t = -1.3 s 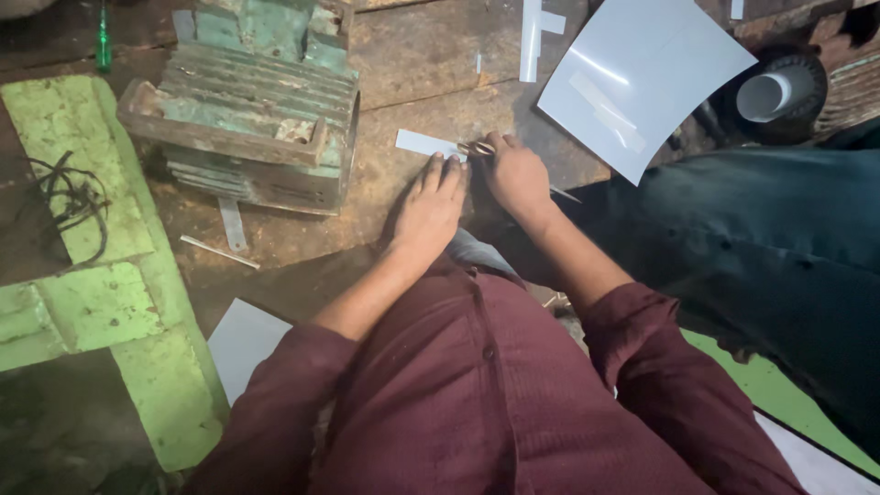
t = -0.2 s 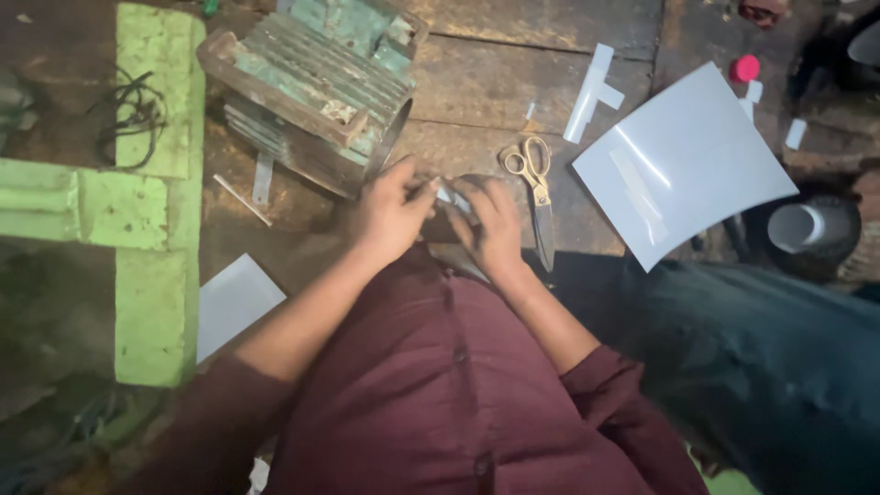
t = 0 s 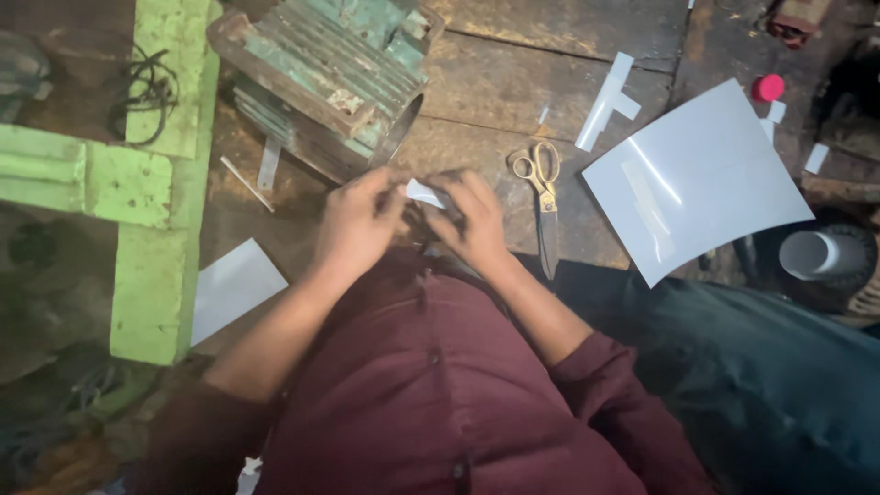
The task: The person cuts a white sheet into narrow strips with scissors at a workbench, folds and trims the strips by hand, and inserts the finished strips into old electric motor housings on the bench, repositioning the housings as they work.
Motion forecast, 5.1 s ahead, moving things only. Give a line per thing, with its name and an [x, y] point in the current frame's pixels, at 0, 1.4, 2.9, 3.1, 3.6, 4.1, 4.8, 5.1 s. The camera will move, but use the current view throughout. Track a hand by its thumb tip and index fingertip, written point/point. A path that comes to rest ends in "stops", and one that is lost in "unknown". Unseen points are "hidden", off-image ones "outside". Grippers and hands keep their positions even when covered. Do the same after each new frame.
narrow white strip: [615, 80] [615, 80] [615, 80] [615, 80] [609, 86] [527, 168] [465, 258] [484, 243]
left hand: [404, 191]/[407, 179] [322, 242]/[319, 233] [245, 100]/[245, 57] [228, 98]/[206, 63] [262, 201]/[249, 171] [422, 233]/[422, 209] [435, 223]/[441, 217] [438, 218]/[437, 207]
right hand: [429, 211]/[431, 180] [390, 149]/[394, 125] [552, 161]/[580, 137] [595, 141]/[614, 107] [575, 144]/[591, 128] [580, 164]/[578, 147] [454, 256]/[468, 233] [466, 225]/[471, 215]

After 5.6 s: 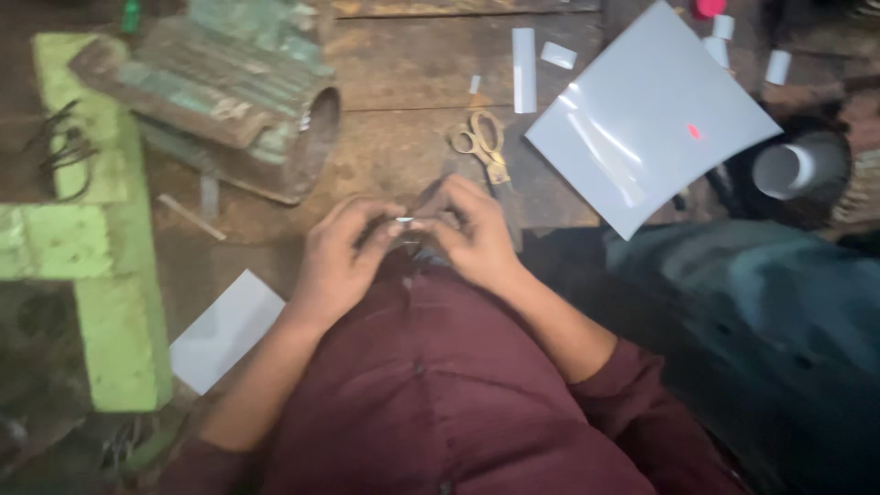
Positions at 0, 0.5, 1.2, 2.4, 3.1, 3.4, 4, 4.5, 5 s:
gold-handled scissors: [491, 162] [491, 162] [491, 162] [459, 166] [491, 147] [498, 178] [504, 167] [465, 186] [498, 166]
narrow white strip: [404, 223] [366, 231] [250, 266] [381, 144] [359, 152] [382, 185] [380, 132] [395, 143] [384, 146]
left hand: [392, 227]/[393, 209] [388, 225]/[389, 205] [350, 210]/[353, 191] [428, 202]/[441, 169] [432, 187]/[454, 171] [427, 250]/[429, 237] [455, 169]/[459, 155] [426, 209]/[442, 181] [446, 192]/[462, 180]
right hand: [415, 225]/[425, 215] [417, 220]/[423, 210] [376, 213]/[383, 206] [459, 176]/[468, 162] [474, 152]/[488, 138] [446, 178]/[451, 174] [489, 167]/[504, 151] [470, 195]/[472, 182] [492, 160]/[518, 141]

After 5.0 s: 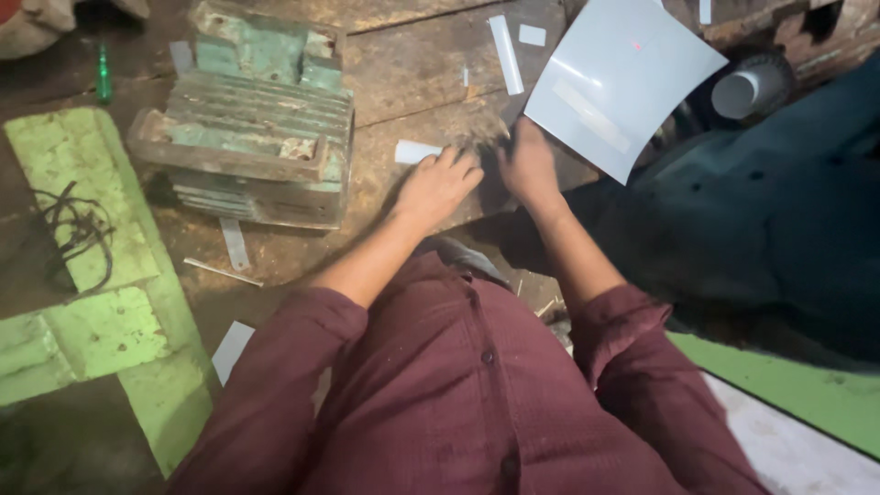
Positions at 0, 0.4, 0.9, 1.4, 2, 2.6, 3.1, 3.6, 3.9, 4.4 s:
narrow white strip: [419, 153] [450, 196] [346, 169] [349, 168] [352, 167] hidden hidden hidden hidden hidden
narrow white strip: [506, 55] [506, 55] [506, 55] [506, 55] [506, 55] [506, 55] [506, 55] [506, 55] [506, 50] [487, 122]
left hand: [462, 184]/[475, 169] [428, 183]/[419, 167] [346, 260]/[335, 249] [329, 293]/[319, 287] [224, 250]/[219, 246] [160, 164]/[180, 165] [170, 185]/[152, 160] [148, 184]/[121, 156] [127, 237]/[136, 218] [351, 269]/[343, 252]
right hand: [494, 144]/[513, 121] [442, 204]/[443, 173] [351, 177]/[347, 158] [334, 167]/[330, 142] [355, 182]/[354, 162] [345, 186]/[339, 162] [363, 195]/[351, 167] [553, 85]/[566, 67] [509, 107]/[506, 63] [531, 97]/[523, 79]

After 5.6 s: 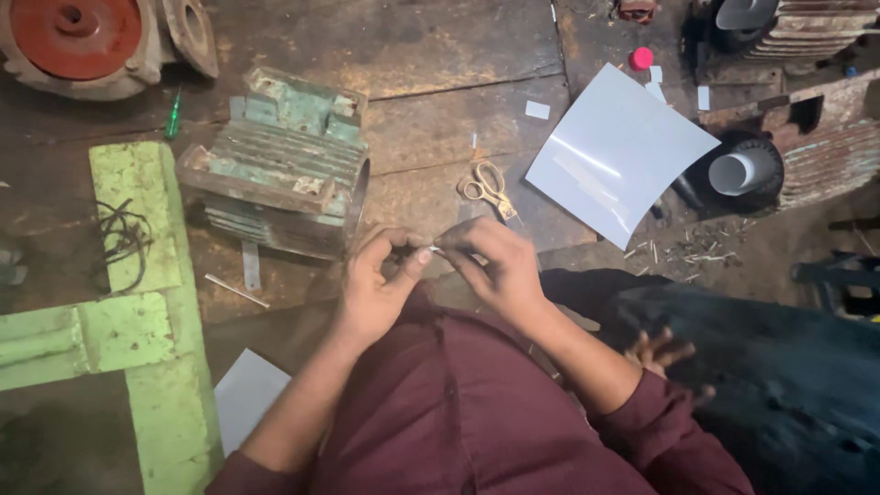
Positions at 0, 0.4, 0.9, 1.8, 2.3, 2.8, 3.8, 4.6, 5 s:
gold-handled scissors: [495, 197] [495, 197] [495, 197] [495, 197] [495, 197] [491, 206] [495, 219] [501, 206] [462, 226]
narrow white strip: [433, 249] [426, 267] [435, 271] [455, 275] [470, 245] [428, 213] [458, 219] [403, 189] [425, 211]
left hand: [425, 254]/[417, 245] [419, 271]/[418, 254] [424, 275]/[428, 257] [445, 263]/[443, 249] [461, 242]/[460, 233] [445, 260]/[452, 229] [453, 260]/[472, 241] [454, 207]/[459, 194] [444, 253]/[451, 227]
right hand: [447, 253]/[446, 241] [442, 271]/[445, 264] [454, 271]/[460, 260] [462, 266]/[468, 259] [479, 246]/[489, 229] [490, 212]/[495, 191] [476, 221]/[470, 233] [487, 204]/[504, 187] [475, 223]/[474, 205]

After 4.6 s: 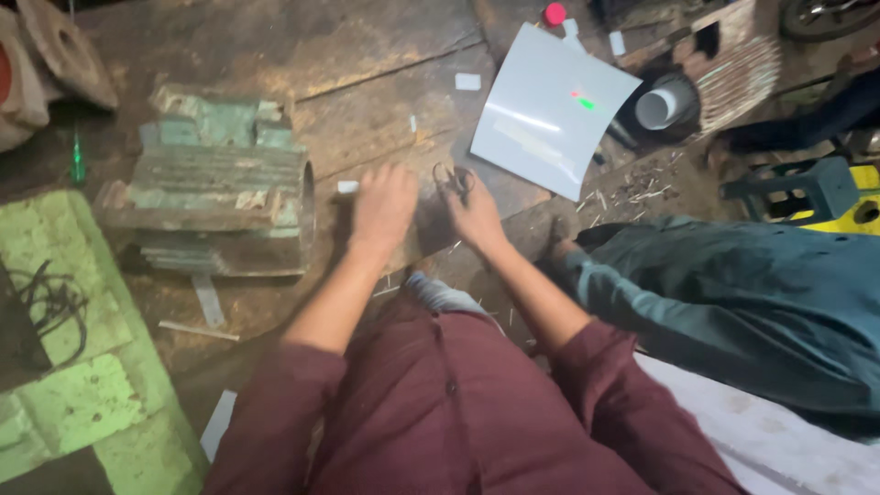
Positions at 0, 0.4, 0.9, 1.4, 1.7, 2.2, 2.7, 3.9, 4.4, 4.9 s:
gold-handled scissors: [454, 183] [418, 212] [423, 214] [440, 172] [442, 181] stops
narrow white strip: [352, 187] [381, 205] [382, 203] [391, 204] [397, 204] [348, 219] hidden [310, 224] hidden hidden
left hand: [408, 194]/[410, 180] [408, 242]/[409, 216] [411, 242]/[413, 216] [393, 217]/[395, 198] [407, 248]/[392, 245] [354, 294]/[336, 287] [348, 320]/[333, 314] [299, 329]/[281, 324] [140, 292]/[141, 287] [108, 240]/[123, 214]
right hand: [440, 184]/[452, 164] [432, 206]/[427, 189] [438, 208]/[427, 191] [438, 191]/[448, 169] [398, 197]/[387, 186] [345, 229]/[353, 211] [306, 226]/[304, 212] [309, 234]/[305, 211] [307, 231]/[306, 214] [319, 250]/[295, 231]

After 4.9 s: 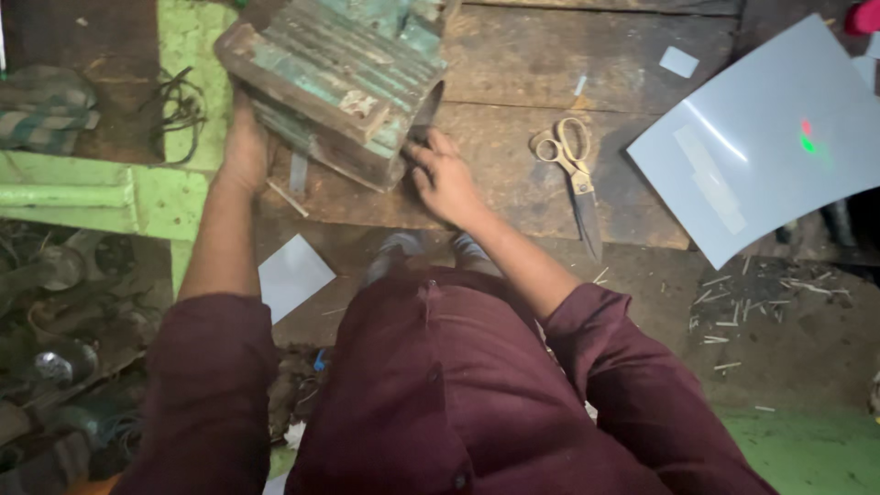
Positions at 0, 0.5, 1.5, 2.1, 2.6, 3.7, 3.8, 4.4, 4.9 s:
narrow white strip: [701, 168] [630, 172] [490, 179] [484, 210] [485, 214] [494, 218] [499, 223] [454, 221] [465, 233]
left hand: [235, 74]/[263, 52] [286, 101]/[269, 59] [453, 234]/[453, 194] [463, 227]/[468, 212] [454, 229]/[462, 220] [442, 244]/[443, 227] [443, 246]/[448, 236] [442, 236]/[438, 200] [461, 240]/[461, 227]
right hand: [412, 174]/[400, 144] [658, 97]/[676, 72] [501, 194]/[505, 179] [488, 252]/[486, 236] [478, 252]/[479, 240] [469, 248]/[474, 240] [471, 249]/[473, 242] [491, 240]/[498, 221] [477, 278]/[488, 259]

